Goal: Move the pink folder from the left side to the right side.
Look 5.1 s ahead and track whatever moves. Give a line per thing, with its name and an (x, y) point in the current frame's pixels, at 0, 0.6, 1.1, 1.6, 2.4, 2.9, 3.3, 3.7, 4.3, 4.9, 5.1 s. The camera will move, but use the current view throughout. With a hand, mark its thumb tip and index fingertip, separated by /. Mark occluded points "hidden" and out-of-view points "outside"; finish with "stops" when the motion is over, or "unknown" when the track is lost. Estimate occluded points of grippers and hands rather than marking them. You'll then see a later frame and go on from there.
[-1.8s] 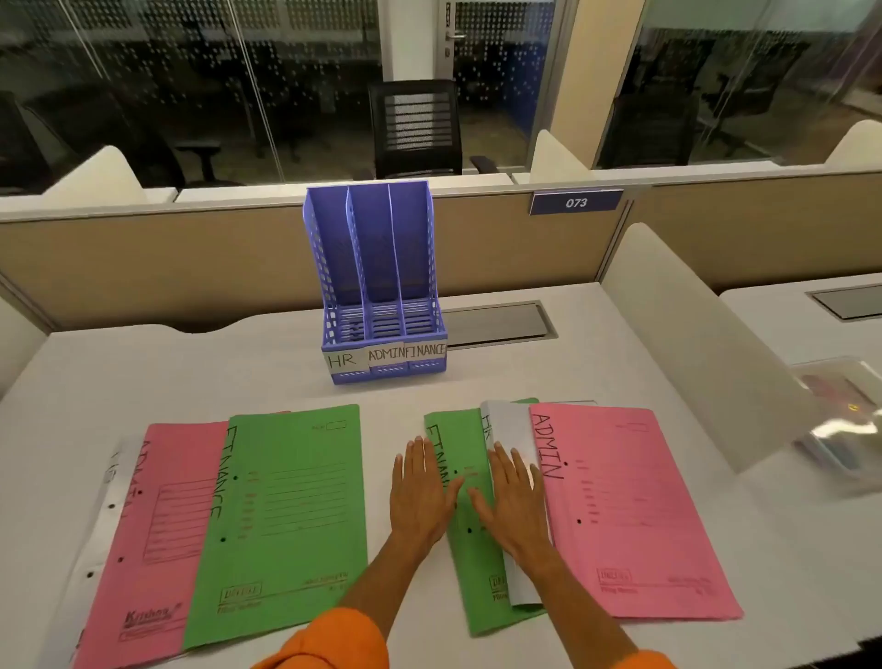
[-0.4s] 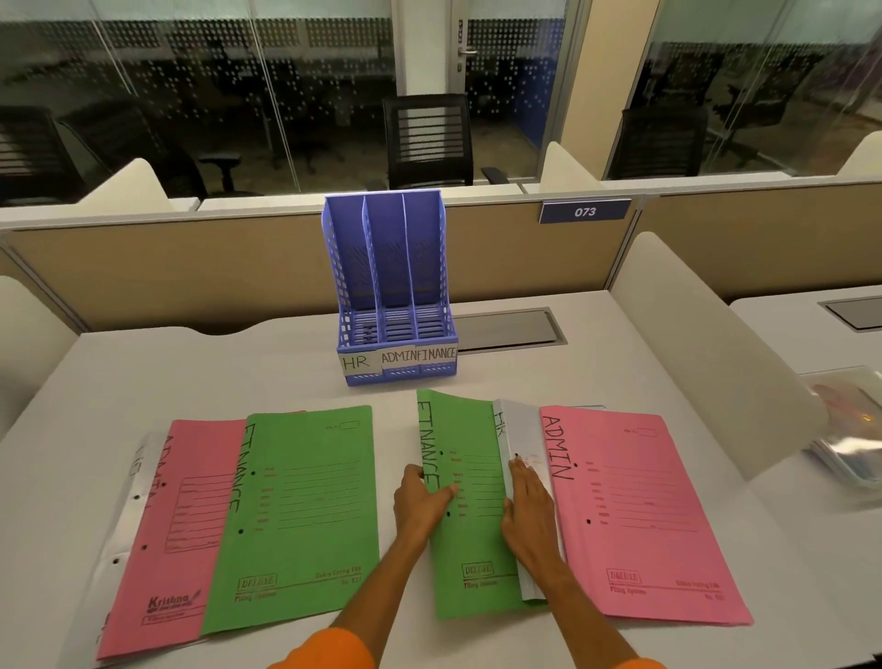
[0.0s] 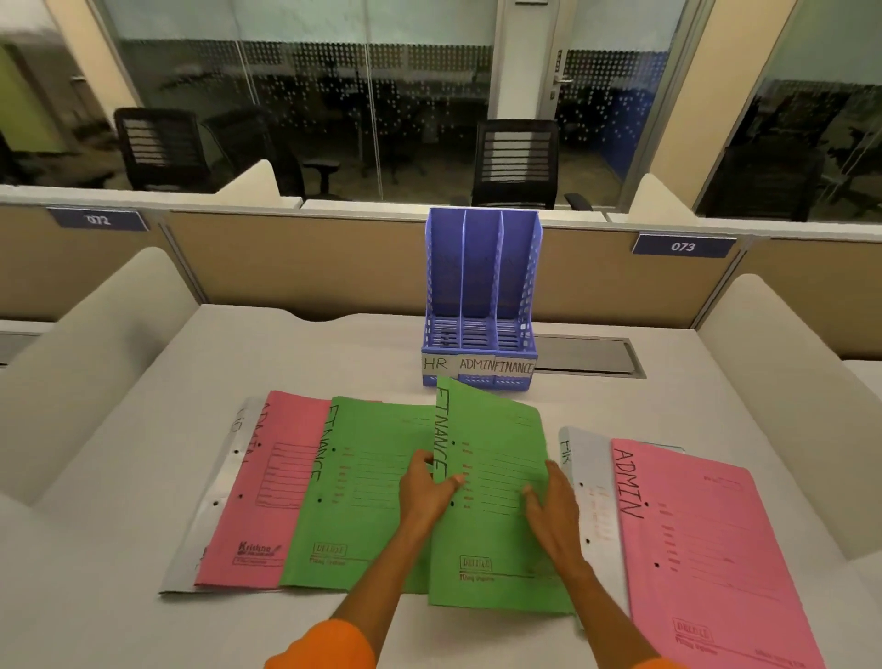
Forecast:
green FINANCE folder: (493, 497) (411, 485) (396, 493) stops
pink Krishna ADMIN folder: (266, 486) (266, 486) (266, 486) (266, 486) (266, 486) (259, 485) (250, 476) (220, 470) (232, 444) (388, 469) (450, 477)
left hand: (466, 477)/(434, 456) (368, 471)/(355, 457) (339, 496)/(344, 472) (326, 476)/(316, 450) (243, 493)/(230, 469) (247, 487)/(236, 478) (238, 474)/(230, 463) (202, 455)/(189, 443) (197, 432)/(188, 420) (360, 456)/(346, 442) (413, 462)/(396, 448)
right hand: (526, 490)/(545, 463) (463, 485)/(477, 471) (447, 493)/(461, 479) (398, 470)/(420, 448) (251, 522)/(270, 473) (237, 537)/(266, 490) (235, 517)/(275, 478) (247, 494)/(288, 459) (308, 457)/(318, 460) (463, 466)/(467, 473) (517, 473)/(521, 479)

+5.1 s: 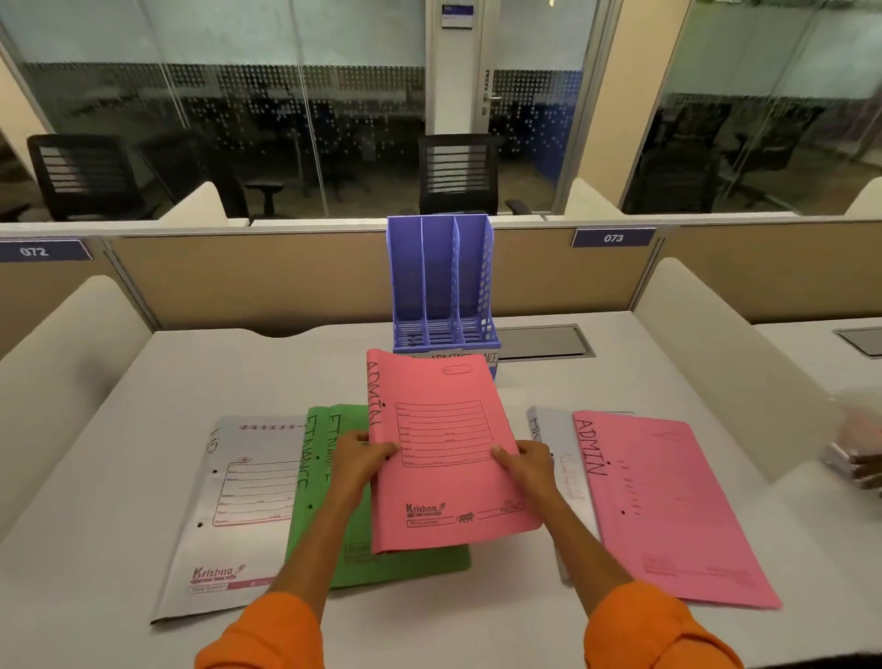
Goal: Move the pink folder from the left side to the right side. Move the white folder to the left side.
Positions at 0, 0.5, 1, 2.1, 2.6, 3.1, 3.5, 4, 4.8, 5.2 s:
pink Krishna ADMIN folder: (444, 448) (574, 463) (672, 490) (667, 507) (596, 477) stops
white HR folder with faint print: (562, 462) (562, 462) (562, 462) (562, 462) (575, 491) (577, 486) (542, 480) (501, 480) (423, 449) (373, 457)
left hand: (403, 450)/(384, 440) (526, 461)/(517, 459) (634, 486)/(623, 478) (601, 491)/(586, 475) (584, 499)/(543, 488) (576, 490)/(559, 483) (533, 482)/(518, 474) (487, 477)/(470, 467) (380, 452)/(363, 440) (323, 460)/(313, 447)
right hand: (498, 447)/(502, 452) (623, 462)/(631, 467) (720, 499)/(735, 497) (713, 525)/(747, 524) (707, 522)/(746, 523) (704, 522)/(741, 521) (670, 512)/(707, 508) (632, 504)/(663, 493) (491, 437)/(509, 431) (423, 461)/(432, 460)

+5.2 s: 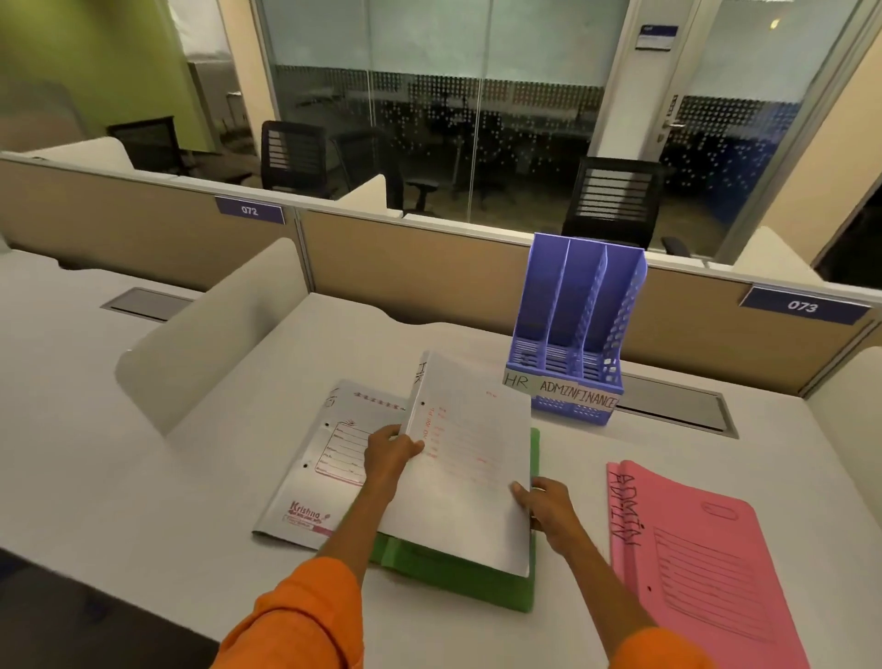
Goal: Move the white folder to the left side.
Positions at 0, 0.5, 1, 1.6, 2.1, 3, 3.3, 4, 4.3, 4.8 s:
green FINANCE folder: (462, 572) (462, 572) (469, 490) (501, 504) (536, 521) stops
green FINANCE folder: (384, 552) (384, 552) (401, 485) (429, 486) (458, 495) stops
white HR folder with faint print: (462, 462) (356, 416) (291, 437) (319, 440) (362, 450) (368, 465) stops
left hand: (418, 449)/(411, 434) (309, 416)/(308, 396) (239, 438)/(241, 421) (274, 438)/(275, 421) (319, 441)/(320, 428) (323, 453)/(312, 444) (327, 471)/(291, 458) (323, 461)/(295, 441) (331, 453)/(306, 427) (332, 458)/(307, 447)
right hand: (509, 485)/(518, 487) (447, 451)/(464, 445) (362, 473)/(379, 442) (394, 476)/(413, 449) (425, 488)/(439, 458) (399, 497)/(411, 469) (399, 497)/(410, 469) (387, 500)/(405, 467) (386, 486)/(412, 456) (382, 508)/(405, 470)

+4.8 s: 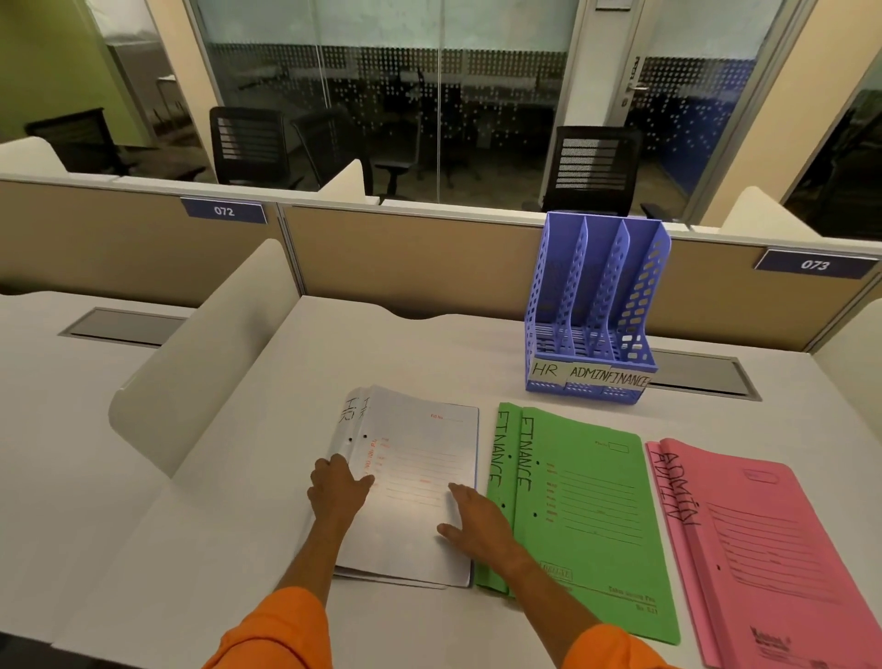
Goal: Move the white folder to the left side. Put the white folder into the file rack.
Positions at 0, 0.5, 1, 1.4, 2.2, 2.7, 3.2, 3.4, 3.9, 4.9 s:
white HR folder with faint print: (413, 483) (409, 485) (413, 465) (447, 375) (562, 326) (614, 268) (599, 253) (590, 241) (577, 231) (547, 281)
left hand: (373, 479)/(342, 470) (374, 470)/(336, 470) (388, 442)/(364, 425) (430, 374)/(403, 360) (581, 380)/(554, 358) (557, 429)/(542, 398) (499, 459)/(481, 425) (499, 465)/(483, 438) (496, 466)/(479, 450) (498, 453)/(483, 414)
right hand: (438, 525)/(452, 480) (437, 534)/(451, 487) (438, 501)/(459, 465) (443, 411)/(464, 386) (552, 329)/(561, 332) (609, 270)/(616, 278) (595, 253)/(602, 255) (586, 244)/(593, 248) (573, 243)/(576, 254) (530, 324)/(556, 313)

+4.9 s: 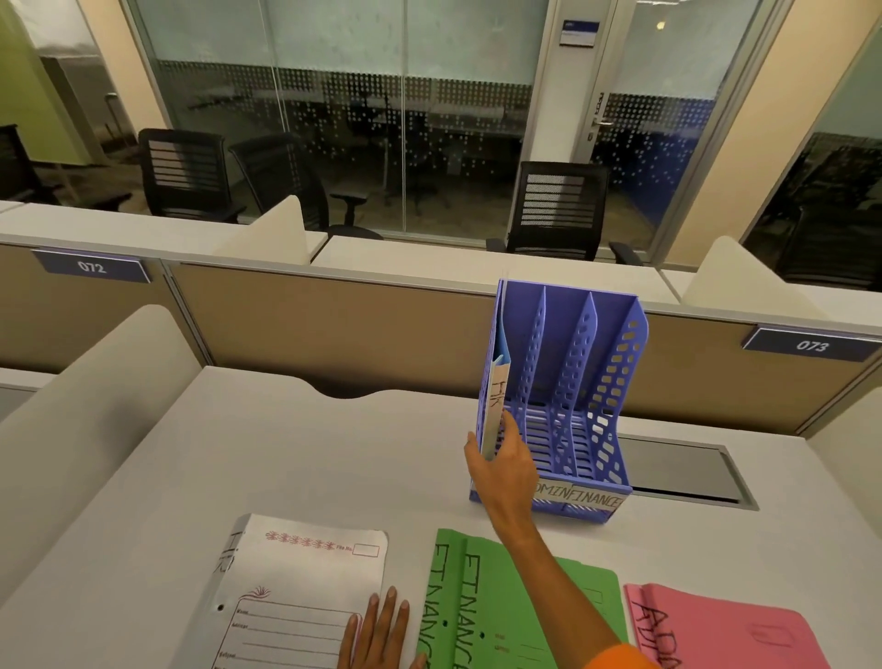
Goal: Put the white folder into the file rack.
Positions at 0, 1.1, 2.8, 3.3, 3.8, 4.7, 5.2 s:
white Krishna HR folder: (289, 621) (289, 621) (560, 562) (623, 544) (577, 340) (539, 323) (520, 362)
left hand: (425, 633)/(407, 567) outside unknown
right hand: (472, 436)/(506, 416) outside (528, 664)/(575, 639) (615, 574)/(642, 578) (564, 351)/(588, 348) (515, 345)/(538, 343) (498, 397)/(527, 394)

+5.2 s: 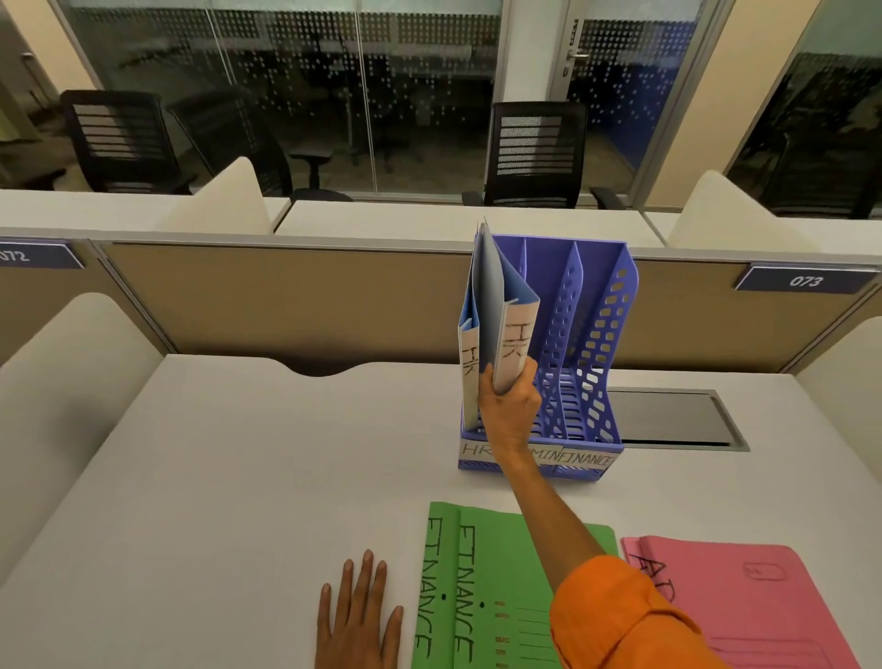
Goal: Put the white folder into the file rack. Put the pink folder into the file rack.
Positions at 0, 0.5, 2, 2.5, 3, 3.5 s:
pink Krishna ADMIN folder: (744, 614) (744, 614) (744, 614) (744, 614) (744, 614) (772, 665)
white Krishna HR folder: (503, 324) (507, 339) (498, 357) stops
left hand: (396, 600)/(381, 550) (397, 597)/(382, 542) outside/(568, 667) outside outside outside
right hand: (482, 364)/(512, 358) (479, 416)/(517, 383) outside outside outside outside

